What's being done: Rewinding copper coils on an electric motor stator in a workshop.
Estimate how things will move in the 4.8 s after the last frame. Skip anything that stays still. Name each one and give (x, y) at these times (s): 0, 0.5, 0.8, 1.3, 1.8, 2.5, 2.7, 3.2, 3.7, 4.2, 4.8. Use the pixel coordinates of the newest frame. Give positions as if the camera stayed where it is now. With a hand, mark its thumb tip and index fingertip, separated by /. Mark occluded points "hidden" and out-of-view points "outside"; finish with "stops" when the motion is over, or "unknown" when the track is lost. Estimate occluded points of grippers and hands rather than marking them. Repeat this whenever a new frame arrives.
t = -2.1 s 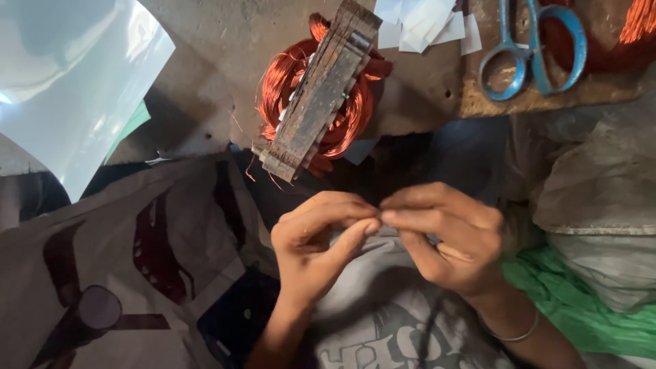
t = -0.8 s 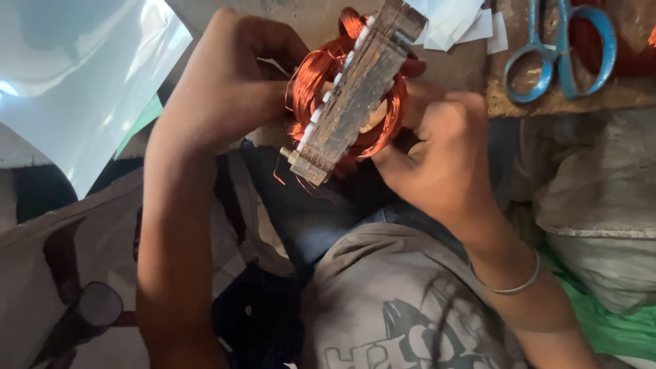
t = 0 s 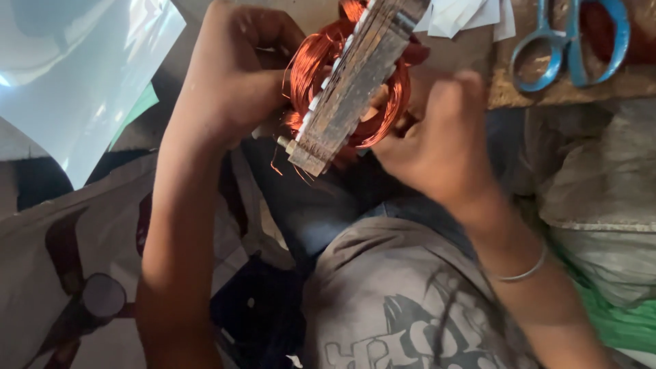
motor stator with copper coils: (351, 82) (340, 82) (345, 82) (351, 83) (348, 82) (339, 79) (345, 79) (339, 75) (344, 77) (343, 75) (334, 65)
left hand: (320, 71)/(309, 67) (315, 68)/(301, 66) (313, 74)/(299, 64) (321, 72)/(302, 69) (322, 71)/(304, 67) (320, 63)/(298, 67) (318, 70)/(296, 67) (316, 65)/(296, 68) (317, 63)/(291, 68) (314, 59)/(291, 64) (313, 43)/(300, 50)
right hand: (366, 118)/(407, 100) (377, 110)/(373, 97) (351, 114)/(372, 104) (361, 130)/(404, 97) (355, 130)/(388, 106) (367, 117)/(382, 107) (367, 124)/(397, 113) (352, 112)/(370, 101) (364, 108)/(371, 100) (363, 139)/(374, 114) (375, 110)/(380, 97)

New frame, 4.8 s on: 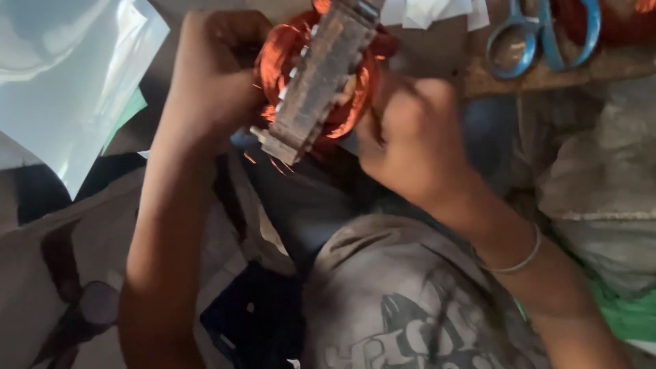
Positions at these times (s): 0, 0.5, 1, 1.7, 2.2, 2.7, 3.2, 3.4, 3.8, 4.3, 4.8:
motor stator with copper coils: (321, 74) (325, 85) (325, 85) (325, 85) (325, 85) (325, 85) (333, 93) (336, 94) (332, 89) (332, 88) (328, 85)
small folded white insulation strip: hidden (377, 199) (400, 198) (398, 196) (384, 213) (380, 214) (355, 117) hidden hidden hidden hidden
left hand: (302, 55)/(290, 62) (371, 206)/(363, 193) (388, 208)/(382, 192) (385, 196)/(380, 188) (382, 217)/(378, 201) (364, 221)/(361, 207) (267, 48)/(264, 35) (312, 80)/(312, 48) (314, 84)/(312, 56) (317, 82)/(310, 58) (318, 80)/(315, 60)
right hand: (363, 115)/(367, 102) (394, 198)/(396, 191) (408, 195)/(409, 193) (406, 197)/(405, 177) (411, 206)/(401, 201) (382, 222)/(389, 195) (365, 128)/(376, 115) (361, 133)/(367, 114) (358, 152)/(374, 113) (358, 128)/(357, 107) (363, 141)/(384, 106)

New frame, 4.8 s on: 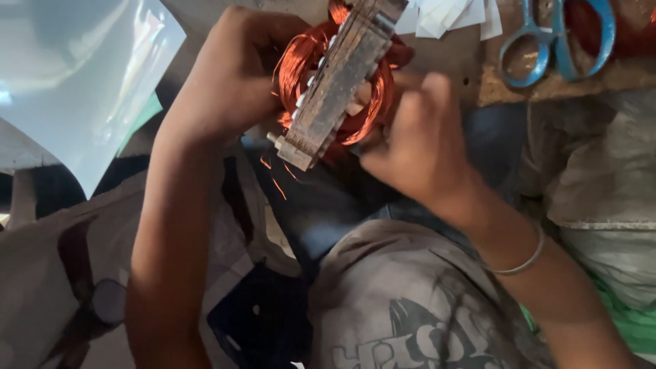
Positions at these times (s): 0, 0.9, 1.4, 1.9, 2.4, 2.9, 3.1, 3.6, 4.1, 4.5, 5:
motor stator with copper coils: (337, 80) (330, 79) (332, 80) (334, 81) (331, 87) (330, 82) (327, 83) (333, 87) (387, 35) (348, 33) (341, 32)
left hand: (326, 76)/(324, 55) (304, 51)/(309, 51) (406, 59)/(403, 13) (292, 60)/(290, 50) (323, 75)/(308, 53) (308, 85)/(313, 67) (307, 84)/(307, 64) (305, 75)/(302, 60) (425, 34)/outside (386, 51)/outside (370, 32)/(330, 5)
right hand: (371, 138)/(393, 102) (372, 124)/(373, 110) (372, 136)/(370, 131) (365, 122)/(377, 108) (371, 138)/(367, 128) (374, 130)/(373, 126) (370, 127)/(370, 126) (369, 132)/(374, 133) (390, 152)/(402, 136) (342, 111)/(345, 88) (358, 104)/(351, 85)

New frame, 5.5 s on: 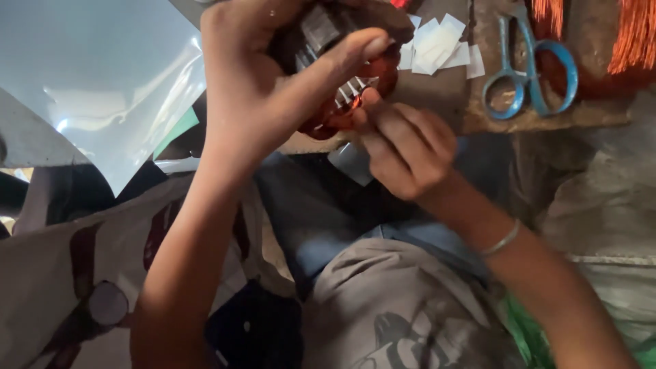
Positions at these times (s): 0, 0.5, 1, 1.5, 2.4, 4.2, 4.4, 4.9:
motor stator with copper coils: (338, 62) (355, 52) (361, 53) (351, 54) (381, 47) (388, 61) (394, 46) (396, 25)
left hand: (376, 36)/(339, 24) (395, 53)/(371, 15) (400, 57)/(390, 11) (388, 48)/(368, 5) outside outside/(412, 4) unknown
right hand: (361, 121)/(365, 106) (363, 126)/(357, 120) (354, 117)/(352, 110) (372, 124)/(361, 112) (446, 158)/(443, 149) (393, 111)/(382, 104) (390, 115)/(379, 114) (367, 117)/(367, 102)

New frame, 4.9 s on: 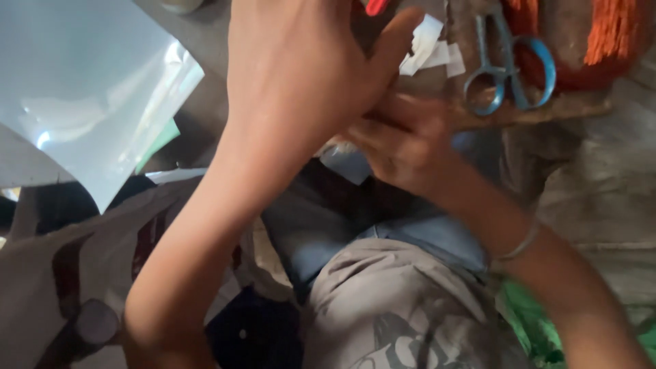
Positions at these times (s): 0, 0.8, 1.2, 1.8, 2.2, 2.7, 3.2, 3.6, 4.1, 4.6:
motor stator with copper coils: (364, 41) (356, 66) (352, 80) (346, 121) (349, 124) (347, 111) (360, 115) (373, 106) (392, 112) hidden
red-handled screwdriver: (376, 6) (376, 6) (376, 6) (376, 6) (376, 6) (376, 6) outside (503, 31) (419, 212) (358, 194)
left hand: (414, 25)/outside (423, 27)/(375, 8) (379, 75)/outside (375, 189)/(335, 136) (348, 177)/(329, 153) (285, 131)/(232, 18) (415, 99)/(373, 3) (421, 124)/(403, 46) (462, 73)/(421, 37) (464, 77)/(446, 17)
right hand: (346, 130)/(344, 116) (363, 123)/(365, 123) (412, 163)/(428, 145) (359, 179)/(381, 144) (364, 181)/(375, 155) (415, 92)/(378, 131) outside outside/(522, 6) (413, 227)/(441, 158) (375, 155)/(364, 134)

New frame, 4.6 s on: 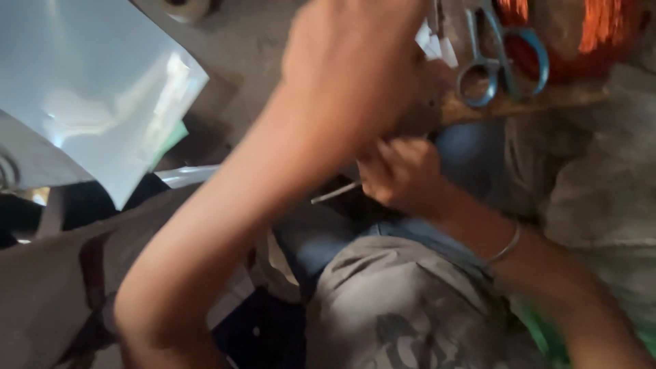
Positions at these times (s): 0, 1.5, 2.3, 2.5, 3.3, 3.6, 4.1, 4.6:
motor stator with copper coils: hidden (330, 96) (324, 95) (315, 93) (299, 82) (313, 77) (314, 82) (312, 91)
red-handled screwdriver: (348, 189) (350, 166) (335, 163) (329, 158) hidden hidden hidden (359, 196)
left hand: (433, 71)/(410, 18) (363, 132)/(285, 30) (339, 135)/(274, 36) (335, 123)/(274, 44) (298, 51)/(263, 24) (320, 40)/(304, 25) (313, 40)/(303, 35) (350, 63)/(310, 54)
right hand: (364, 151)/(351, 131) (376, 185)/(359, 164) (338, 180)/(334, 149) (328, 171)/(324, 141) (324, 214)/(365, 207) (320, 179)/(368, 193) (334, 173)/(378, 196) (374, 249)/(426, 264)

